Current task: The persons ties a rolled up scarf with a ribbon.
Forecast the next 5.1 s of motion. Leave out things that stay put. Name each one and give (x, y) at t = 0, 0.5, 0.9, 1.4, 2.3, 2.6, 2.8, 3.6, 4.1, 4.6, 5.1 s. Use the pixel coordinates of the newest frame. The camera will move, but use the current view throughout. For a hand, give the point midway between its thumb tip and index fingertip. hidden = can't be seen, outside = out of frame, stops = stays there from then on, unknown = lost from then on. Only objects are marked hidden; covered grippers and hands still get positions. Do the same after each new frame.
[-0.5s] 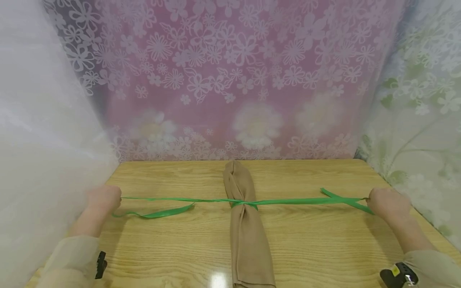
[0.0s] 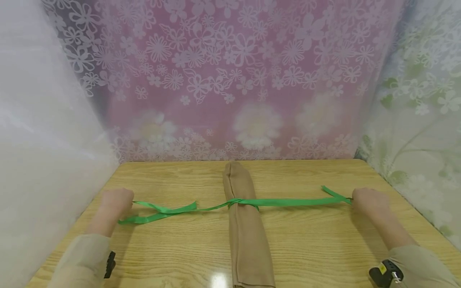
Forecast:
left hand: (135, 206) (153, 203) (190, 199) (210, 211) (219, 216) (220, 216) (218, 213) (204, 204) (202, 199) (206, 192) (208, 181)
right hand: (361, 203) (347, 207) (320, 199) (293, 205) (271, 207) (269, 208) (269, 206) (287, 202) (285, 191) (281, 185) (282, 178)

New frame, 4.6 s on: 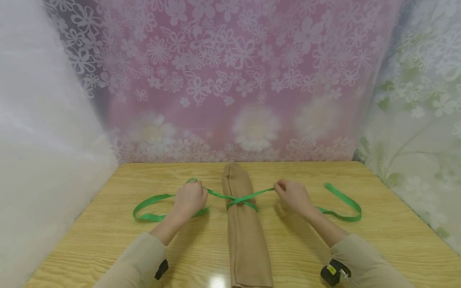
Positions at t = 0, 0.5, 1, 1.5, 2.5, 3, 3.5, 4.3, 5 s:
green satin ribbon: (238, 201) (239, 200) (239, 199) (241, 197) (243, 197) (246, 198) (247, 198) stops
left hand: (205, 193) (208, 182) (210, 173) (213, 169) (231, 168) (240, 172) (247, 171) (252, 172) (248, 173)
right hand: (279, 186) (281, 180) (279, 173) (275, 171) (259, 173) (253, 177) (250, 173) (248, 173) (248, 179)

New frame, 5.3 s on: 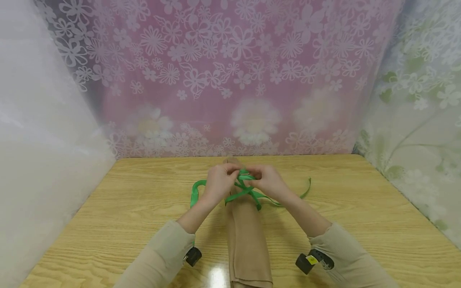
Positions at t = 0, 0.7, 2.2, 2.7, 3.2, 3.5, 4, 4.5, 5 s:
right hand: (249, 176) (251, 181) (252, 179) (249, 183) (247, 185) (245, 188) (244, 191) (243, 184) (244, 175)

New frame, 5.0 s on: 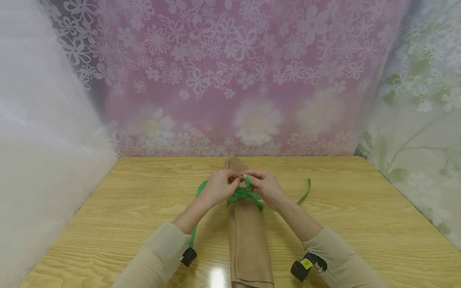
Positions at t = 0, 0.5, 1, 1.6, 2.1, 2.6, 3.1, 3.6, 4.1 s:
left hand: (245, 179) (245, 182) (242, 184) (239, 185) (235, 186) (231, 185) (228, 186) (229, 187) (217, 187)
right hand: (246, 175) (252, 175) (259, 181) (265, 184) (278, 188) (292, 192) (304, 196) (318, 194) (326, 193)

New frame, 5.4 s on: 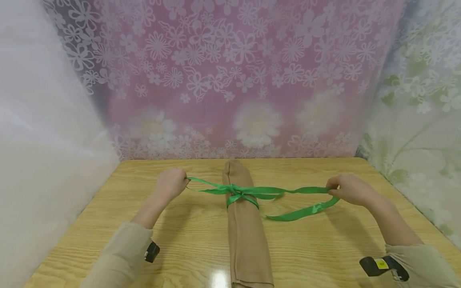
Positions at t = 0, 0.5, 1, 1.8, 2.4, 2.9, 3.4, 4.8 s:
left hand: (192, 183) (183, 180) (173, 183) (156, 184) (144, 186) (138, 192) (140, 193) (142, 197)
right hand: (330, 193) (329, 192) (330, 193) (337, 189) (345, 187) (354, 189) unknown

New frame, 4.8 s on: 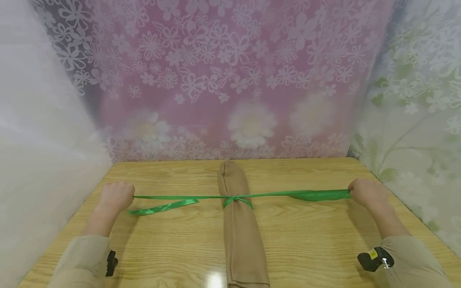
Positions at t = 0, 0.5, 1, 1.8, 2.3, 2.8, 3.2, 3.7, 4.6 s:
left hand: (135, 199) (134, 199) (145, 206) (206, 195) (218, 201) (216, 204) (211, 202) (208, 199) unknown
right hand: (356, 191) (356, 193) (345, 197) (293, 191) (271, 206) (271, 205) (275, 201) (278, 200) unknown

